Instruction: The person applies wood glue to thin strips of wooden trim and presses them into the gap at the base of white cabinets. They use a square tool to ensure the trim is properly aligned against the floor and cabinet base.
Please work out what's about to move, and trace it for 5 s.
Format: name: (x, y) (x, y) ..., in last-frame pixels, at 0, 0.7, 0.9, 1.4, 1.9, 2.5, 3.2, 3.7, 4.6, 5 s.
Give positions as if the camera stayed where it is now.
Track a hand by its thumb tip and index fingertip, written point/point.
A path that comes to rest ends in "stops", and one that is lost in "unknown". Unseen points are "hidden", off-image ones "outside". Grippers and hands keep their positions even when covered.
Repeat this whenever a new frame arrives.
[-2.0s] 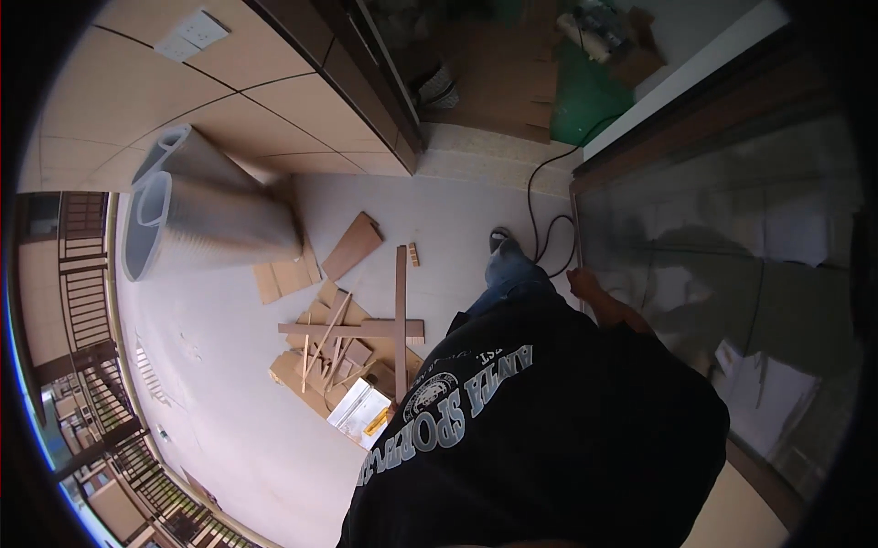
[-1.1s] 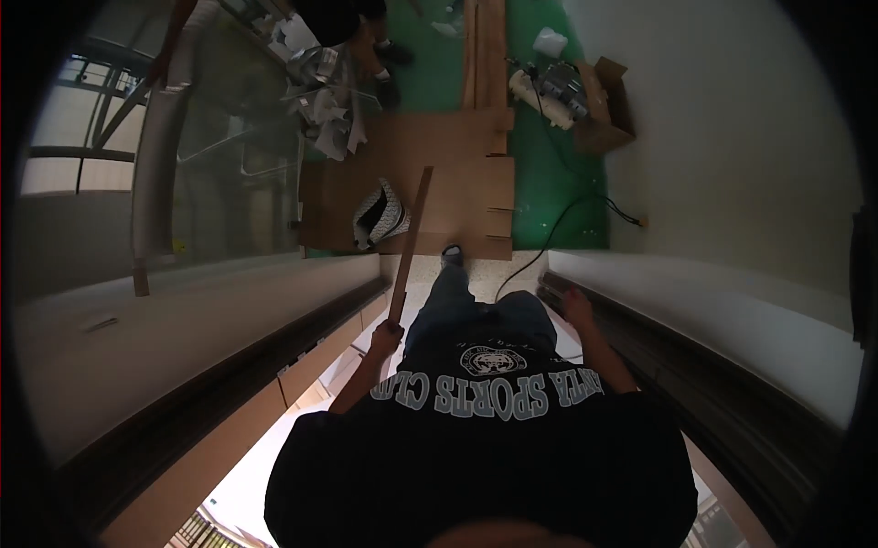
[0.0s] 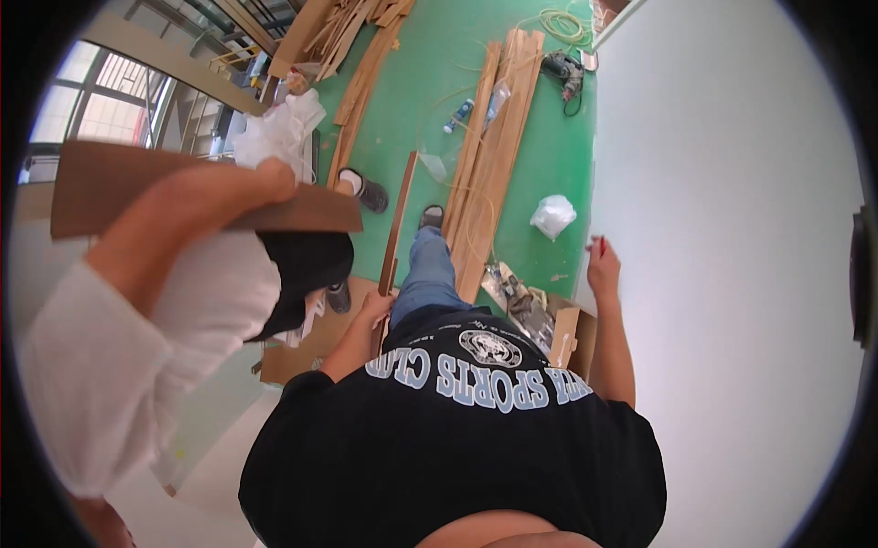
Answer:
long brown wooden trim strip: (395, 240) (342, 50) (354, 21) outside outside outside outside outside (756, 86) (773, 134)
red carpenter pencil: (601, 248) (546, 18) hidden hidden hidden outside (672, 1) hidden hidden hidden
left hand: (395, 296)/(394, 298) (359, 91)/(358, 94) (362, 53)/(360, 55) outside outside outside outside outside (749, 67)/(747, 66) (770, 107)/(769, 108)
right hand: (597, 247)/(594, 246) (549, 17)/(543, 22) unknown

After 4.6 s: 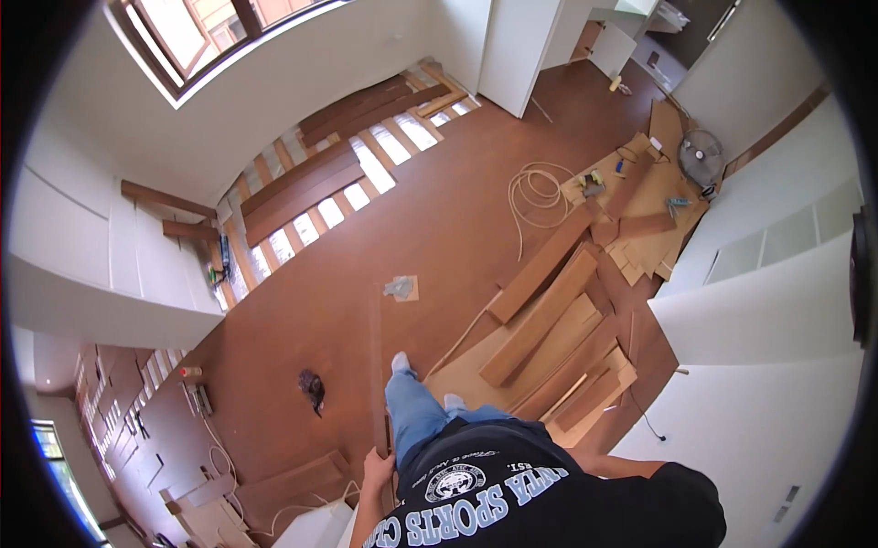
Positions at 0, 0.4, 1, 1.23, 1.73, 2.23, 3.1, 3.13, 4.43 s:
long brown wooden trim strip: (377, 384) (428, 252) (525, 111) (548, 85) (595, 60) (617, 39) (627, 44) (620, 44) (556, 85)
short pale wooden strip: hidden hidden hidden hidden (570, 64) (609, 47) (629, 51) (620, 53) (555, 87)
red carpenter pencil: hidden hidden hidden hidden hidden (646, 67) (659, 50) (655, 52) (583, 77)
left hand: (392, 449)/(389, 448) (383, 314)/(381, 312) (484, 123)/(481, 125) (515, 88)/(513, 91) (578, 54)/(573, 57) (613, 39)/(612, 42) (632, 42)/(631, 45) (624, 43)/(622, 46) (561, 81)/(558, 81)
right hand: (551, 464)/(542, 456) (539, 335)/(530, 333) (586, 158)/(579, 161) (603, 128)/(597, 133) (647, 99)/(642, 103) (646, 80)/(645, 82) (663, 65)/(662, 67) (658, 66)/(657, 69) (624, 88)/(618, 81)

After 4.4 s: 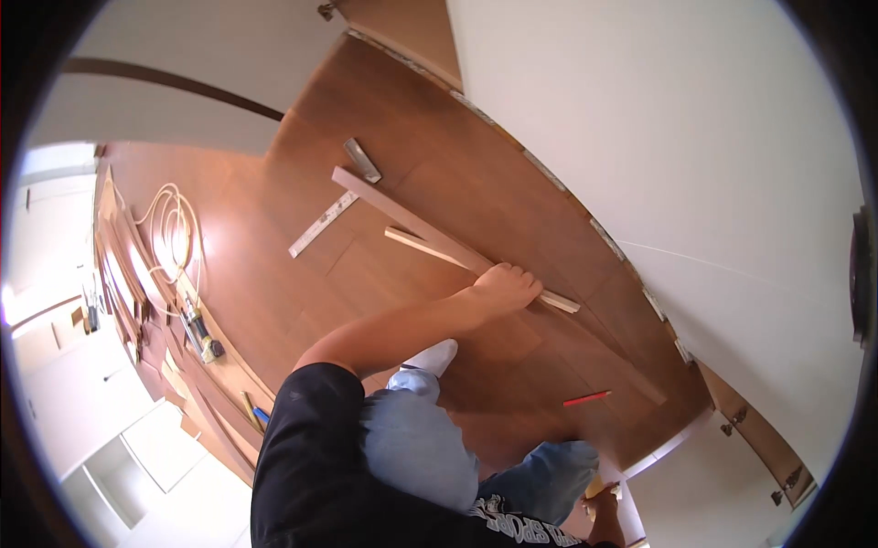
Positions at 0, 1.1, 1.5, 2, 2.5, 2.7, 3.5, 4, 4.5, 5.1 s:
long brown wooden trim strip: (494, 274) (457, 472) (553, 447) (565, 390) (575, 383) (575, 387) (585, 393) (587, 398) (575, 385) (579, 400)
short pale wooden strip: (480, 270) (492, 256) stops
yellow glue squeeze bottle: (594, 489) outside outside outside (752, 546) hidden outside outside outside (660, 537)
left hand: (526, 298)/(529, 288) outside/(144, 528) (544, 441)/(558, 429) (570, 420)/(591, 394) (569, 447)/(588, 421) (563, 458)/(582, 448) (566, 458)/(583, 445) (565, 462)/(587, 447) stops
right hand: (580, 504)/(616, 486) outside/(638, 541) outside outside unknown

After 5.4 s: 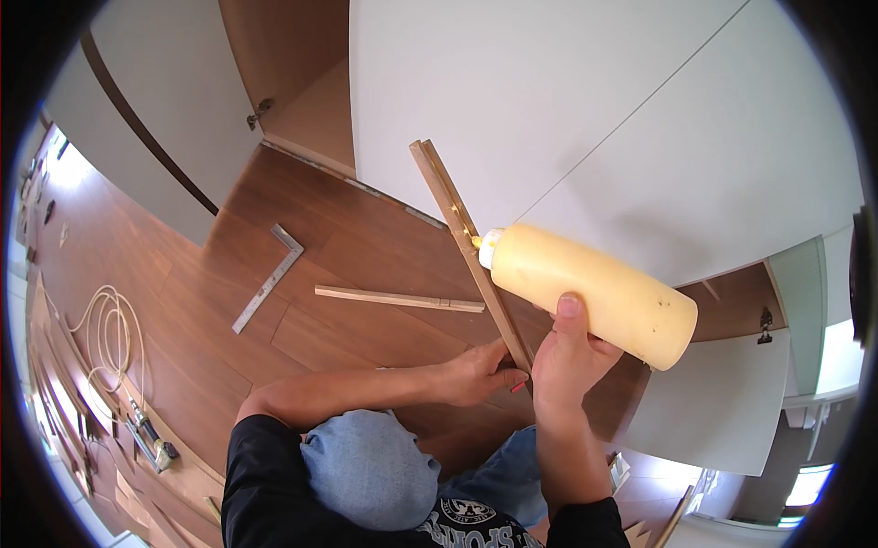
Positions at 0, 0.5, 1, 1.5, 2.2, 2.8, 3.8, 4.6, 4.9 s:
long brown wooden trim strip: (499, 312) (497, 323) (474, 315) (487, 343) (486, 391) (466, 389) (455, 396) (443, 397) (449, 403)
yellow glue squeeze bottle: (587, 293) (590, 327) (596, 383) (609, 449) (622, 490) (630, 497) (613, 508) (593, 510) (593, 512)
left hand: (520, 376)/(527, 354) (520, 377)/(528, 354) (502, 371)/(512, 355) (482, 351)/(493, 341) (437, 317)/(446, 308) (401, 291)/(408, 290) (381, 305)/(389, 306) (371, 307)/(381, 305) (377, 313)/(388, 310)
right hand: (567, 297)/(587, 278) (576, 335)/(597, 312) (583, 386)/(598, 373) (597, 451)/(605, 443) (617, 489)/(620, 482) (625, 497)/(630, 489) (617, 510)/(613, 501) (597, 514)/(592, 504) (596, 515)/(590, 506)

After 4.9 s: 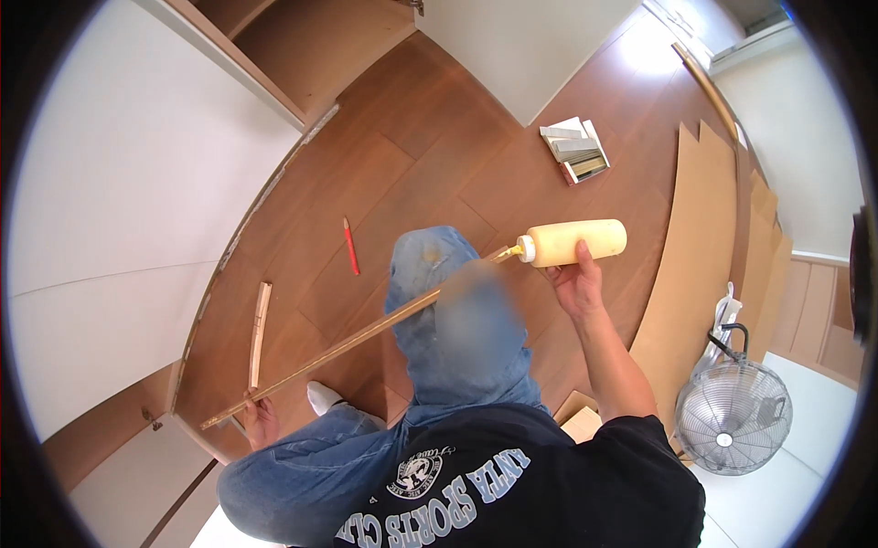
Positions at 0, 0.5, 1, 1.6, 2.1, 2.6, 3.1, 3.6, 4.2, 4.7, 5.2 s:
long brown wooden trim strip: (364, 334) (352, 345) (361, 344) (303, 335) (253, 290) (273, 270) (279, 275) (263, 271) (253, 240) (250, 250) (251, 250)
yellow glue squeeze bottle: (572, 242) (585, 261) (578, 236) (552, 245) stops
left hand: (247, 404)/(248, 391) (238, 407)/(241, 395) (240, 410)/(243, 400) (216, 407)/(220, 402) (212, 336)/(218, 329) (220, 323)/(230, 316) (211, 358)/(219, 363) (202, 379)/(206, 384) (194, 369)/(195, 371) (194, 364)/(195, 368) (193, 372)/(193, 377)
right hand: (582, 240)/(567, 233) (574, 270)/(555, 270) (576, 260)/(595, 234) (543, 264)/(548, 257) (383, 138)/(394, 133) (398, 123)/(410, 125) (422, 113)/(428, 114) (396, 107)/(405, 108) (352, 100)/(358, 98) (359, 98)/(373, 98) (347, 103)/(363, 103)

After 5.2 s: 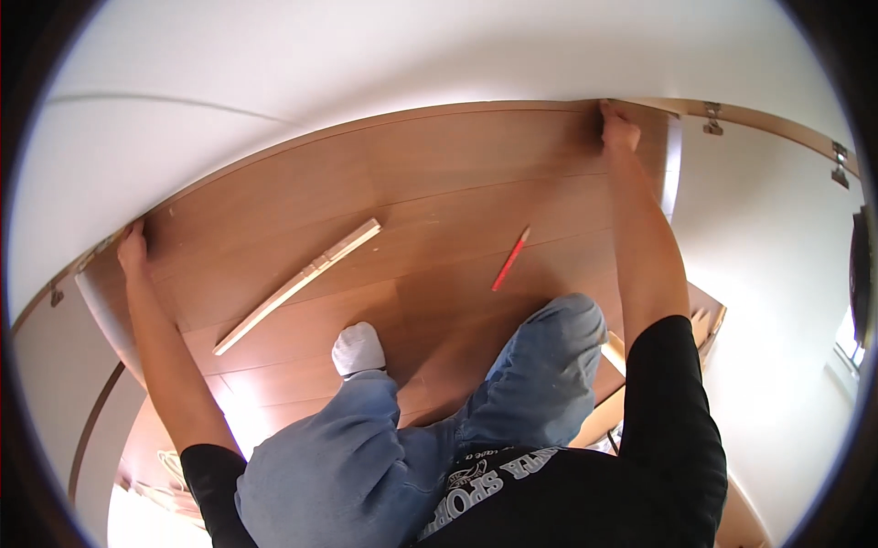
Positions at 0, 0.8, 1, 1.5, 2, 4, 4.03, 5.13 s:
long brown wooden trim strip: (364, 123) (372, 124) (381, 120) (381, 119) (361, 122) (385, 121) (372, 121) (415, 103)
left hand: (141, 214)/(135, 217) (152, 206)/(147, 208) (154, 204)/(149, 207) (144, 207)/(139, 208) (162, 209)/(160, 206) (174, 205)/(166, 199) (161, 213)/(154, 205) (265, 186)/(251, 170)
right hand: (604, 100)/(607, 110) (587, 115)/(598, 105) (567, 116)/(574, 102) (558, 117)/(565, 105) (571, 118)/(571, 101) (577, 129)/(582, 110) (566, 124)/(572, 105) (591, 128)/(596, 105)

